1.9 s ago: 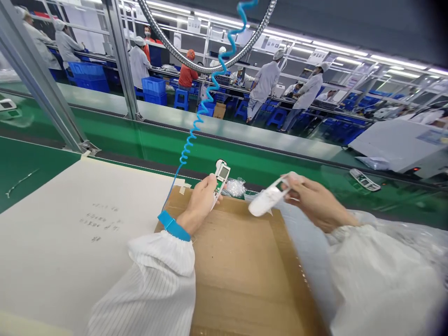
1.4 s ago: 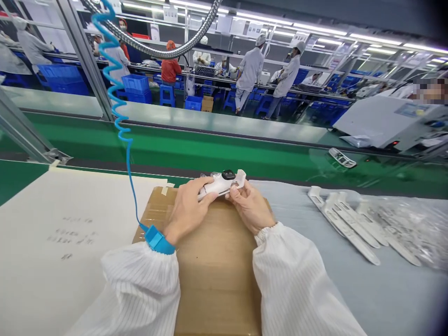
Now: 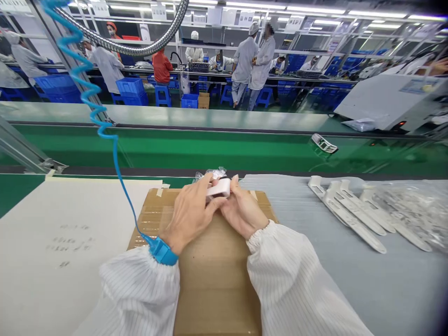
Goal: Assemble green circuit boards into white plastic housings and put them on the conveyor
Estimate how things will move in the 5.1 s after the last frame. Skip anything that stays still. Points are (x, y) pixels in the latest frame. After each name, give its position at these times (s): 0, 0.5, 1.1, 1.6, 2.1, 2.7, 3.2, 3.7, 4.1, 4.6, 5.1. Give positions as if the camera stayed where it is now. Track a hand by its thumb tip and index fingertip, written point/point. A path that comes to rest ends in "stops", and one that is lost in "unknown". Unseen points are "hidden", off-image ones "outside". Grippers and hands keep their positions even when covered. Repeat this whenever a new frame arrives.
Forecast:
white housing with green circuit board: (218, 189) (215, 190) (213, 183) (208, 189) (209, 193) (208, 192) (210, 187) (216, 185) (216, 187) (218, 183) (210, 185)
white plastic cover with window: (218, 191) (216, 193) (214, 185) (209, 193) (209, 196) (209, 196) (210, 190) (216, 189) (215, 190) (218, 186) (210, 187)
left hand: (221, 194)/(217, 181) (210, 176)/(214, 203) (216, 189)/(210, 184) (221, 192)/(219, 177) (216, 192)/(212, 182) (216, 189)/(209, 180) (214, 183)/(217, 178) (216, 187)/(217, 167) (217, 188)/(223, 173) (218, 183)/(218, 167) (206, 174)/(215, 175)
right hand: (233, 170)/(218, 179) (229, 179)/(226, 168) (234, 172)/(214, 173) (212, 196)/(201, 186) (210, 196)/(203, 185) (209, 192)/(204, 184) (217, 185)/(208, 178) (225, 183)/(210, 175) (223, 183)/(210, 175) (231, 177)/(212, 170) (208, 189)/(211, 173)

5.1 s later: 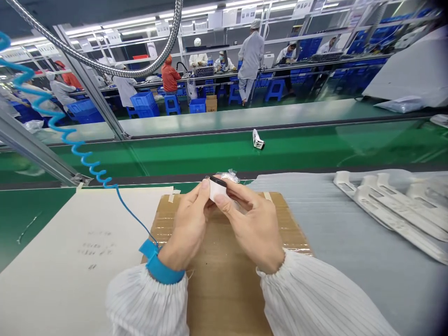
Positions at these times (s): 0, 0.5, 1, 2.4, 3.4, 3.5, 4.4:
white housing with green circuit board: (218, 189) (224, 201) hidden (217, 203) (243, 225) stops
white plastic cover with window: (217, 192) (222, 203) hidden (215, 202) (241, 225) stops
left hand: (211, 179)/(223, 179) (240, 200)/(227, 185) (217, 185)/(209, 189) (230, 205)/(229, 197) (247, 233)/(259, 231) (246, 234)/(260, 233) (246, 231)/(258, 229)
right hand: (215, 194)/(218, 177) (234, 180)/(228, 180) (240, 181)/(237, 184) (239, 185)/(220, 183) (258, 178)/(238, 191) (258, 179)/(238, 192) (261, 179)/(238, 195)

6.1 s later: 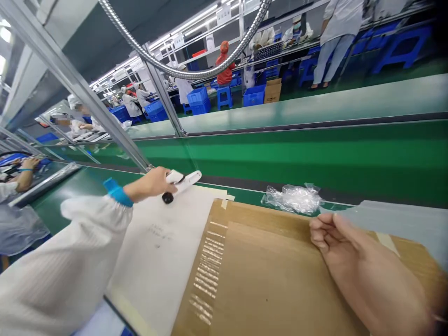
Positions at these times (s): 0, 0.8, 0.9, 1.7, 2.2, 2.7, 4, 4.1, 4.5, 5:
white housing with green circuit board: hidden (172, 216) (181, 234) (300, 231) (289, 232) (281, 256) (284, 248) (287, 252) (290, 248) (366, 245)
white plastic cover with window: hidden (172, 216) (181, 234) (295, 230) (287, 232) (281, 259) (284, 251) (287, 254) (290, 251) (367, 248)
right hand: (328, 213)/(322, 221) (324, 218)/(319, 223) (326, 217)/(318, 223) (333, 239)/(311, 212) (305, 242)/(290, 209) (257, 261)/(264, 251) (250, 251)/(263, 253) (250, 251)/(264, 253) (259, 249)/(265, 245) (312, 240)/(329, 228)

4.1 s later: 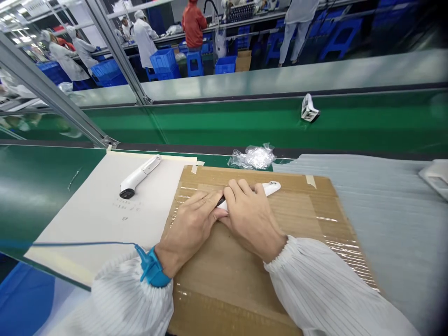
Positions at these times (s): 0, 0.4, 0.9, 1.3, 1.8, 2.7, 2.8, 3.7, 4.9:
white housing with green circuit board: (244, 195) (246, 190) (300, 170) (297, 168) (296, 169) (267, 183) (264, 186) (259, 193) (180, 128)
white plastic cover with window: (244, 197) (246, 193) (300, 172) (297, 170) (295, 173) (264, 187) (261, 190) (253, 194) (180, 128)
left hand: (224, 208)/(228, 192) (233, 205)/(234, 185) (276, 195)/(277, 149) (279, 203)/(271, 156) (261, 186)/(257, 158) (230, 175)/(246, 159) (229, 173)/(245, 156) (228, 171)/(242, 155) (173, 121)/(175, 136)
right hand: (214, 202)/(226, 201) (222, 197)/(227, 194) (262, 177)/(275, 161) (259, 179)/(272, 163) (322, 160)/(291, 167) (309, 176)/(264, 183) (299, 180)/(262, 185) (299, 208)/(256, 197) (301, 149)/(284, 150)

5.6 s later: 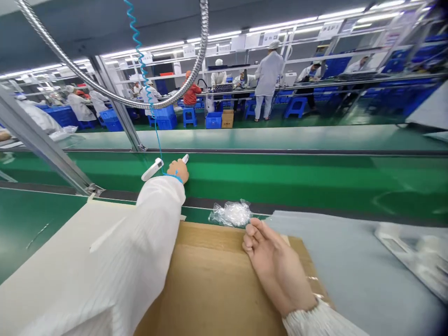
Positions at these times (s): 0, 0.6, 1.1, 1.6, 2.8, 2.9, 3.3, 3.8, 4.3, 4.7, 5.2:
white housing with green circuit board: (183, 162) (236, 278) (221, 252) (196, 235) (185, 244) (189, 250) (189, 246) (184, 236) (225, 272) (249, 284) (204, 308)
white plastic cover with window: (414, 263) (414, 263) (414, 263) (414, 263) outside (433, 305) (228, 266) (218, 247) (230, 256) (249, 272) (212, 267)
left hand: (188, 172)/(183, 165) (232, 244)/(236, 225) (221, 254)/(232, 240) (204, 234)/(209, 231) (206, 230)/(208, 230) (213, 234)/(212, 231) (217, 235)/(208, 220) (191, 214)/(200, 216) (227, 250)/(230, 229) (242, 269)/(237, 241) (241, 259)/(238, 233)
right hand: (261, 222)/(253, 223) (243, 235)/(231, 222) (239, 236)/(236, 237) (226, 219)/(224, 217) (441, 283)/(434, 277) (432, 253)/(422, 249) (253, 226)/(251, 219) (236, 244)/(234, 222) (245, 237)/(236, 223) (271, 220)/(252, 234) (235, 240)/(227, 240)

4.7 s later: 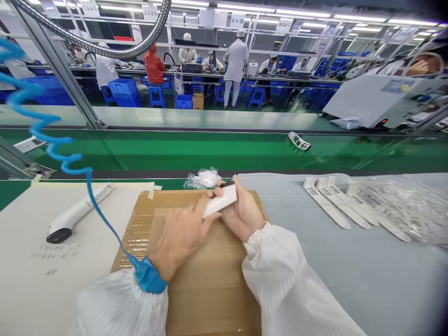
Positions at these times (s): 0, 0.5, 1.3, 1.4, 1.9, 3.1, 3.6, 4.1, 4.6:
white housing with green circuit board: (78, 213) (78, 213) (89, 205) (90, 204) (188, 173) (180, 183) (178, 183) (182, 182) (184, 186)
white housing with green circuit board: (219, 201) (188, 201) (138, 148) stops
white plastic cover with window: (220, 203) (191, 204) (138, 147) stops
white plastic cover with window: (326, 204) (326, 204) (326, 204) (326, 204) (326, 204) (326, 204) (314, 189) (280, 179) (206, 196)
left hand: (215, 214)/(210, 197) (214, 202)/(210, 186) (132, 170)/(126, 169) (118, 184)/(111, 180) (171, 169)/(167, 164) (181, 188)/(184, 195) (182, 185)/(185, 197) (196, 186)/(193, 189) (193, 189)/(191, 193)
right hand: (235, 171)/(221, 185) (208, 188)/(202, 192) (212, 182)/(207, 183) (212, 183)/(207, 184) (211, 187)/(208, 177) (213, 177)/(212, 182) (299, 178)/(289, 174) (279, 152)/(282, 157) (211, 189)/(209, 183)

